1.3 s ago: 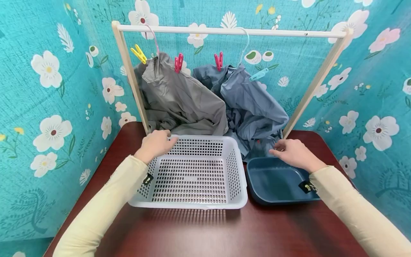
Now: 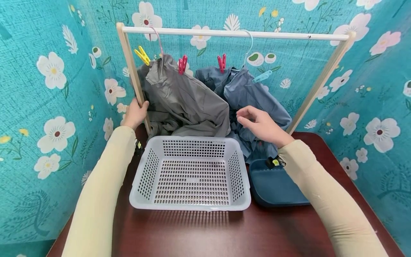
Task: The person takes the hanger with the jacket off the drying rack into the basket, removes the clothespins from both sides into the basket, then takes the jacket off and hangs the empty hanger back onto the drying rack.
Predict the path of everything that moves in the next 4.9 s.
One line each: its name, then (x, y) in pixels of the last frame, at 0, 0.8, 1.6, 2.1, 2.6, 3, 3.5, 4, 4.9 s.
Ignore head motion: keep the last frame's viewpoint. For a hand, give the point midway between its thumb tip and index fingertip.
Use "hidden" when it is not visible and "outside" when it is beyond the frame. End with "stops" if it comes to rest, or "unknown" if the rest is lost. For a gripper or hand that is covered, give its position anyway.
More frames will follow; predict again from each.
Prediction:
grey jacket: (184, 104) (184, 104) (184, 103) (187, 102) (191, 102) (197, 102) (203, 102) stops
pink hanger: (162, 56) (162, 56) (166, 57) (171, 57) (180, 58) (190, 55) (198, 50) (199, 47) (202, 47)
red clothespin: (182, 65) (182, 65) (186, 66) (192, 66) (201, 66) (211, 62) (219, 59) (221, 57) (225, 58)
yellow clothespin: (143, 56) (143, 56) (146, 56) (150, 57) (157, 58) (167, 54) (173, 51) stops
right hand: (241, 117) (221, 97) (213, 97) (217, 95) (227, 93) (237, 91) (245, 88) (246, 86) (250, 87)

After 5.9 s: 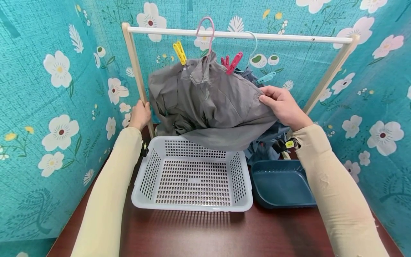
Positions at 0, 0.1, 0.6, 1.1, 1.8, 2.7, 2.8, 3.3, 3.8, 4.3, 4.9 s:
grey jacket: (210, 106) (211, 108) (216, 117) (217, 126) (216, 132) (217, 135) stops
pink hanger: (209, 53) (210, 56) (214, 74) (214, 91) (209, 101) (209, 106) (210, 108) stops
red clothespin: (234, 63) (235, 66) (241, 82) (239, 98) (235, 106) (234, 110) (234, 112) stops
yellow clothespin: (180, 53) (181, 56) (184, 74) (185, 92) (180, 103) (181, 109) (182, 110) stops
left hand: (150, 105) (150, 105) (150, 105) (148, 108) (179, 110) (182, 118) (183, 120) (184, 123) stops
right hand: (260, 94) (261, 96) (267, 110) (265, 123) (262, 128) (260, 129) (258, 128) (245, 112) (240, 109) (239, 109) (242, 106)

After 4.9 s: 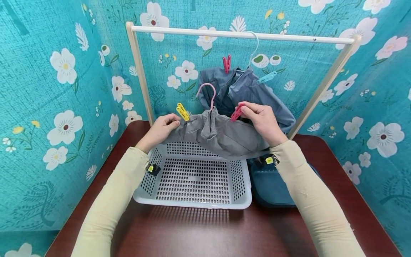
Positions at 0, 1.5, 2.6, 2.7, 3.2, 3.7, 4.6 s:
pink hanger: (211, 110) (206, 105) (203, 101) (203, 101) (203, 103) (205, 104) (208, 105)
red clothespin: (237, 113) (267, 160) (262, 172) (262, 173) (261, 180) stops
yellow clothespin: (183, 112) (178, 108) (175, 106) (175, 106) (176, 107) (177, 108) (180, 109)
left hand: (184, 123) (180, 119) (177, 116) (177, 117) (178, 117) (179, 118) (182, 119)
right hand: (243, 106) (270, 155) (264, 167) (264, 168) (263, 175) (264, 177) (267, 169)

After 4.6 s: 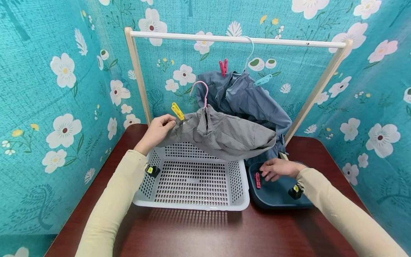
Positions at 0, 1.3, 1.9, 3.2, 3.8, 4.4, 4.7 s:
pink hanger: (205, 108) (208, 110) (213, 99) (221, 105) (220, 106) (216, 97) (211, 107)
yellow clothespin: (178, 111) (181, 115) (184, 115) (191, 117) (191, 118) (199, 119) (214, 120)
left hand: (180, 121) (183, 126) (185, 126) (191, 127) (191, 128) (188, 125) (185, 124)
right hand: (264, 170) (227, 128) (204, 115) (189, 111) (189, 111) (199, 110) (214, 111)

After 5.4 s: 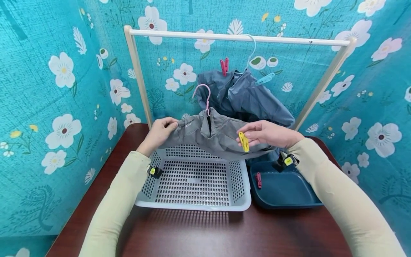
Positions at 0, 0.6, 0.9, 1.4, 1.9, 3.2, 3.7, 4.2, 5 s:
pink hanger: (207, 111) (204, 108) (204, 106) (201, 104) (200, 103) (202, 105) (202, 106) (203, 107) (205, 110)
yellow clothespin: (244, 142) (261, 156) (267, 163) (270, 171) (271, 173) (269, 180) stops
right hand: (245, 133) (262, 148) (267, 157) (271, 163) (272, 166) (274, 176) (274, 157) (257, 142) (230, 117)

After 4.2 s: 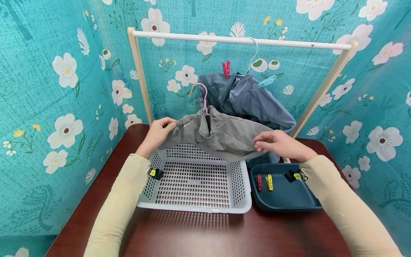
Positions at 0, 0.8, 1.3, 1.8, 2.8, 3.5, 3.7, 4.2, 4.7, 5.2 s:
pink hanger: (205, 109) (207, 111) (205, 110) (198, 111) (188, 112) (182, 112) (186, 111) (185, 111) (182, 111) (188, 110)
left hand: (180, 123) (181, 124) (179, 123) (185, 124) (189, 117) (186, 121) (189, 120) (188, 121) (184, 119) (188, 119)
right hand: (258, 143) (232, 119) (234, 120) (235, 120) (244, 120) (248, 120) (244, 123) (238, 127) (253, 121) (255, 120)

